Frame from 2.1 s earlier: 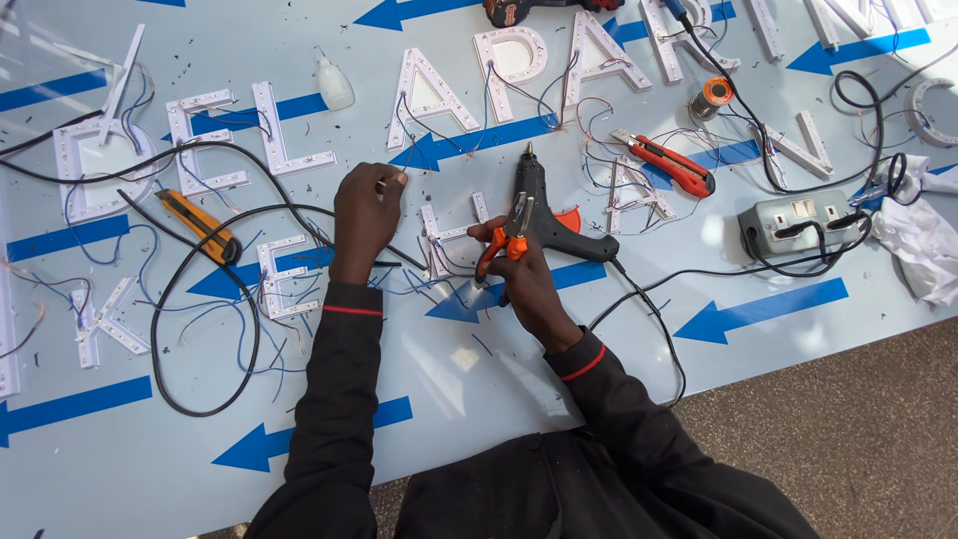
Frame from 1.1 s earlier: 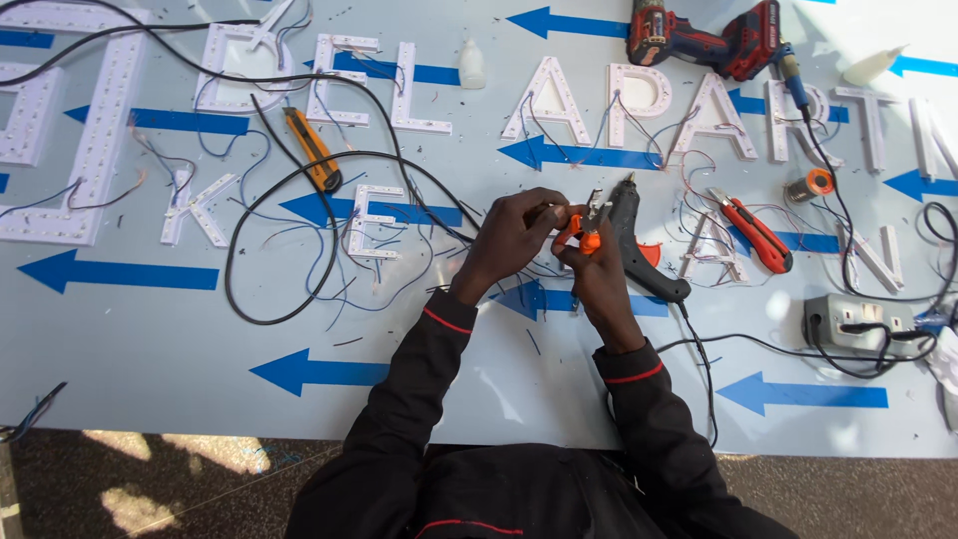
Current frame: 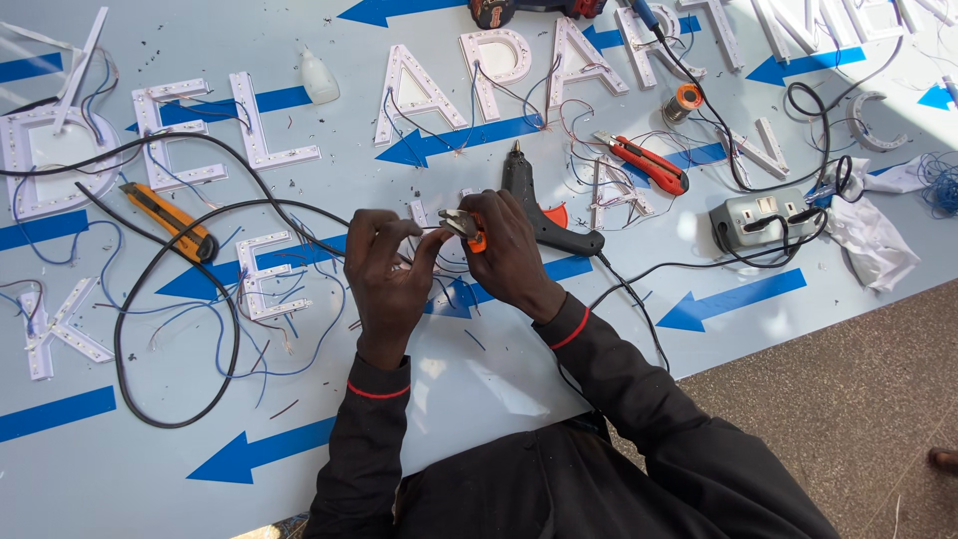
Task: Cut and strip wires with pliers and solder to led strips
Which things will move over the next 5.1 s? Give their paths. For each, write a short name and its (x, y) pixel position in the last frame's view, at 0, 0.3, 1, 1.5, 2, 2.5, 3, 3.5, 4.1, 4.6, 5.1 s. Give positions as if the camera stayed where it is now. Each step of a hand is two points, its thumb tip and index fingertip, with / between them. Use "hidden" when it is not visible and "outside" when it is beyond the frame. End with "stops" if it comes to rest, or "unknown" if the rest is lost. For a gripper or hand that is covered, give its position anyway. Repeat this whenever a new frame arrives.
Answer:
orange-handled pliers: (467, 231) (450, 244) (465, 235) (463, 222) (453, 211) (450, 218) (457, 252) (437, 284) (398, 292) (545, 232) (557, 265)
short thin wire pieces: (428, 228) (399, 200) (298, 181) (412, 184) (430, 202) (421, 227) (434, 265) (392, 286) (366, 302) (391, 274) (437, 292)
left hand: (441, 231)/(436, 231) (416, 216)/(431, 210) (317, 206)/(335, 207) (414, 198)/(423, 187) (432, 208)/(439, 198) (436, 212)/(443, 212) (430, 260)/(440, 248) (410, 267)/(423, 257) (332, 279)/(353, 281) (381, 277)/(388, 279) (433, 301)/(444, 297)
right hand: (463, 234)/(458, 214) (440, 262)/(435, 243) (444, 232)/(450, 216) (456, 247)/(444, 201) (444, 236)/(433, 186) (442, 241)/(435, 202) (444, 279)/(439, 264) (426, 319)/(410, 292) (398, 328)/(383, 301) (517, 251)/(518, 224) (532, 304)/(531, 240)

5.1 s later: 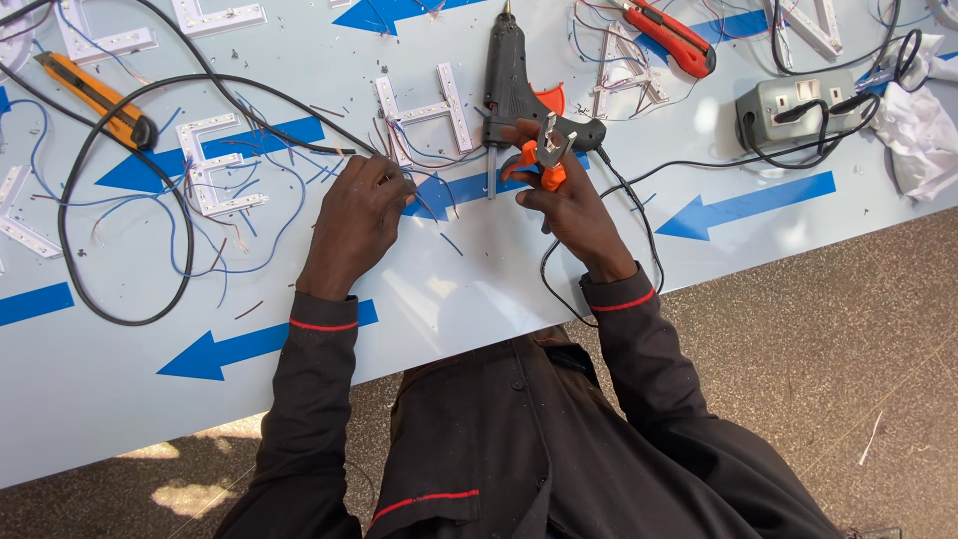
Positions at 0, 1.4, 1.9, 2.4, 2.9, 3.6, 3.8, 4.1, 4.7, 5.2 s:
orange-handled pliers: (548, 157) (500, 227) stops
black hot glue gun: (510, 87) (510, 87) (510, 87) (510, 87) (510, 87) (575, 37) (607, 10) (577, 17) (548, 18) (572, 65)
short thin wire pieces: (410, 187) (455, 182) (501, 191) (526, 192) (451, 191) (394, 199) (396, 194) (387, 191) (272, 143) (257, 135)
left hand: (405, 197)/(418, 193) (439, 179)/(447, 175) (487, 187)/(495, 183) (508, 183)/(515, 182) (444, 159)/(450, 154) (364, 175)/(372, 167) (375, 165)/(383, 158) (367, 161)/(375, 152) (252, 127)/(265, 111) (231, 130)/(241, 104)
right hand: (514, 200)/(516, 124) (461, 203)/(463, 165) (505, 186)/(498, 179) (556, 178)/(548, 177) (555, 166)/(554, 142) (589, 89)/(574, 43) (634, 50)/(597, 22) (608, 47)/(565, 36) (561, 39)/(532, 44) (573, 87)/(555, 75)

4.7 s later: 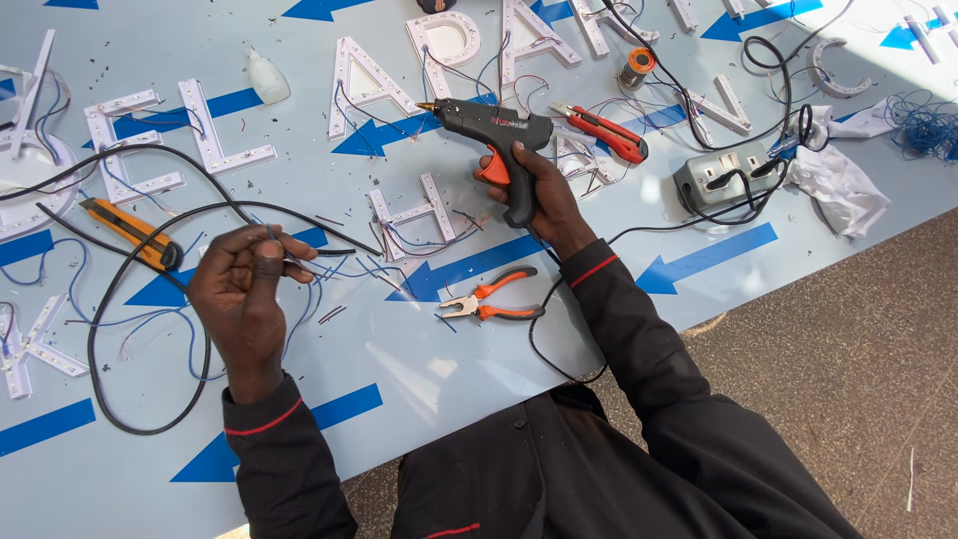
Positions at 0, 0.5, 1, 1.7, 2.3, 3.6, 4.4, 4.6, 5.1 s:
black hot glue gun: (501, 132) (527, 162) (500, 169) stops
short thin wire pieces: (284, 253) (272, 248) (261, 245) (519, 205) (565, 197) (614, 88) (635, 92) (612, 91) (597, 115)
left hand: (269, 243)/(278, 229) (252, 247)/(260, 226) (245, 235)/(256, 227) (518, 185)/(522, 182) (553, 180)/(560, 175) (602, 74)/(607, 63) (638, 89)/(644, 75) (611, 87)/(614, 86) (610, 112)/(583, 84)
right hand: (515, 146)/(492, 151) (531, 179)/(516, 170) (506, 192)/(486, 199) (691, 180)/(665, 176) (622, 198)/(624, 196) (672, 110)/(664, 112) (632, 104)/(630, 105) (613, 85)/(602, 87) outside

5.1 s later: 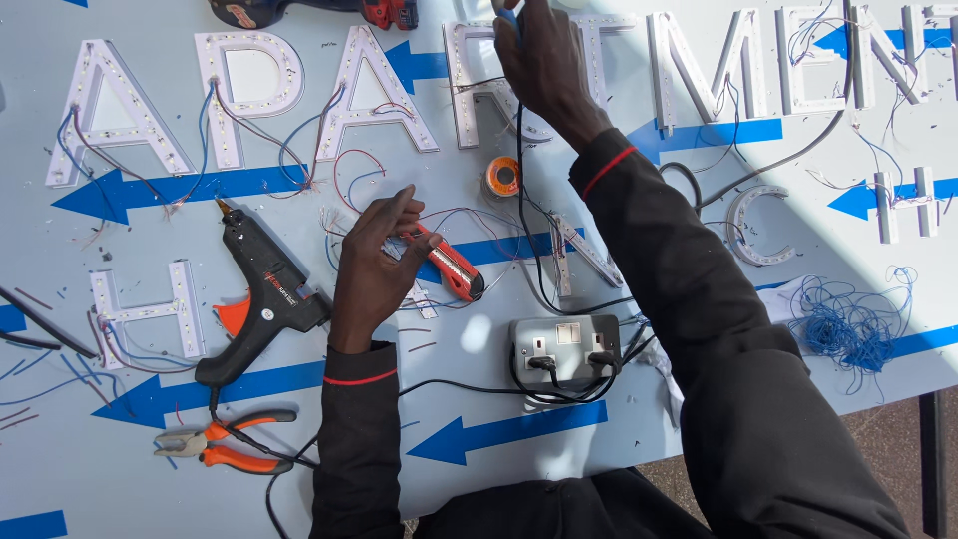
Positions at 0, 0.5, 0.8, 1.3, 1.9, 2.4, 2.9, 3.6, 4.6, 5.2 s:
blue-handled soldering iron: (509, 15) (703, 154) (664, 235) (682, 263) (554, 282) (537, 280) (530, 277) (524, 275) (521, 280) (521, 282)
short thin wire pieces: (419, 237) (347, 293) (445, 307) (397, 307) (387, 255) (383, 252) stops
left hand: (435, 239)/(414, 188) (352, 300)/(346, 278) (440, 315)/(451, 299) (402, 300)/(405, 292) (381, 260)/(380, 247) (380, 258)/(379, 245) (376, 257)/(375, 245) stops
right hand: (503, 23)/(508, 11) (784, 206)/(718, 183) (667, 269)/(668, 249) (698, 276)/(714, 248) (576, 302)/(566, 271) (561, 297)/(548, 268) (554, 294)/(541, 267) (553, 292)/(538, 267) (545, 297)/(532, 270) (542, 300)/(529, 272)

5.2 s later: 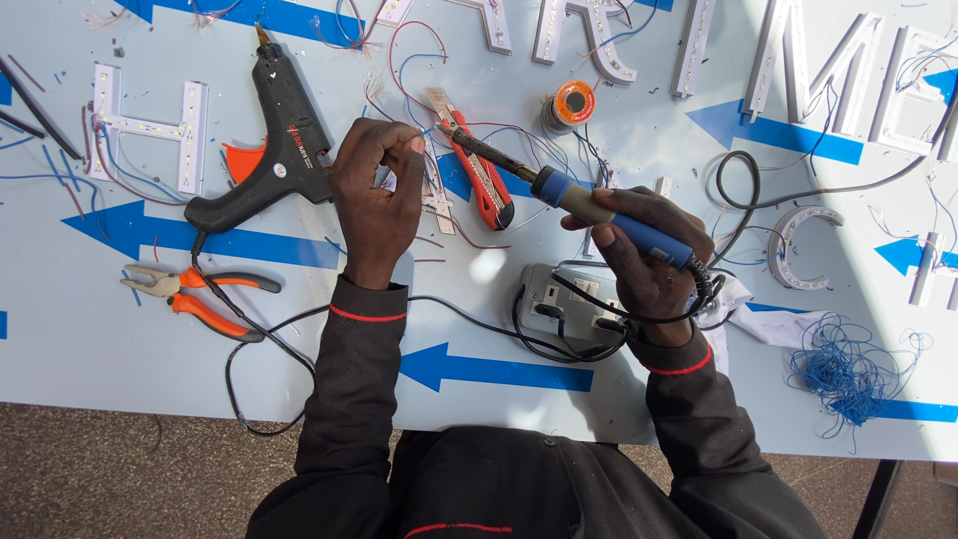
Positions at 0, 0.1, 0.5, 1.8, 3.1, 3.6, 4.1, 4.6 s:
blue-handled soldering iron: (576, 201) (577, 201) (577, 201) (673, 222) (574, 200) (573, 200) (575, 199) (608, 198)
short thin wire pieces: (424, 135) (424, 135) (425, 135) (425, 228) (418, 150) (420, 152) (423, 151) (416, 148)
left hand: (414, 137)/(422, 130) (415, 136)/(421, 129) (414, 136)/(421, 132) (431, 211)/(438, 208) (418, 139)/(423, 124) (420, 140)/(425, 125) (425, 141)/(429, 128) (412, 135)/(420, 123)
right hand: (593, 227)/(586, 196) (593, 227)/(586, 196) (596, 226)/(588, 196) (709, 257)/(699, 218) (592, 227)/(585, 193) (598, 227)/(589, 198) (601, 227)/(593, 197) (629, 222)/(625, 191)

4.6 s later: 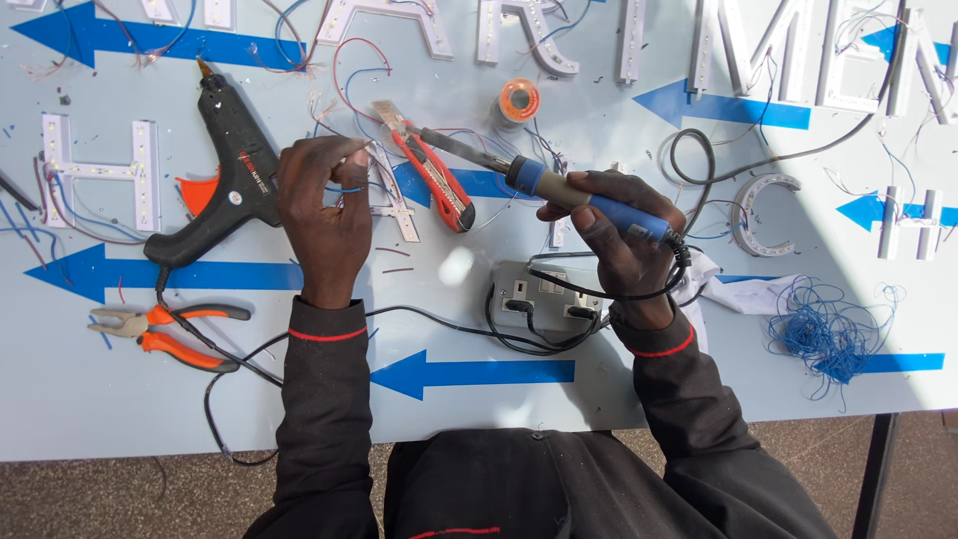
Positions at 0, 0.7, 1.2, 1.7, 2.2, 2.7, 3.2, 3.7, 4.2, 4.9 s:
blue-handled soldering iron: (554, 189) (896, 198) (775, 130) (771, 133) (783, 141) (795, 154) (784, 178) (730, 193) (692, 185) (681, 144)
short thin wire pieces: (364, 162) (438, 137) (460, 9) (533, 97) (522, 64) (579, 149) (546, 134) (358, 183) (316, 150) (420, 130)
left hand: (357, 150)/(364, 138) (461, 122)/(458, 110) (459, 5)/outside (553, 72)/(547, 76) (528, 58)/(516, 60) (585, 147)/(592, 112) (545, 175)/(561, 134) (355, 179)/(358, 158) (313, 144)/(311, 124) (427, 136)/(452, 133)
right hand: (576, 210)/(571, 181) (943, 233)/(933, 193) (816, 153)/(801, 123) (816, 157)/(800, 123) (825, 170)/(810, 134) (838, 182)/(823, 145) (829, 209)/(814, 171) (770, 217)/(755, 187) (735, 212)/(722, 180) (700, 199)/(690, 161)

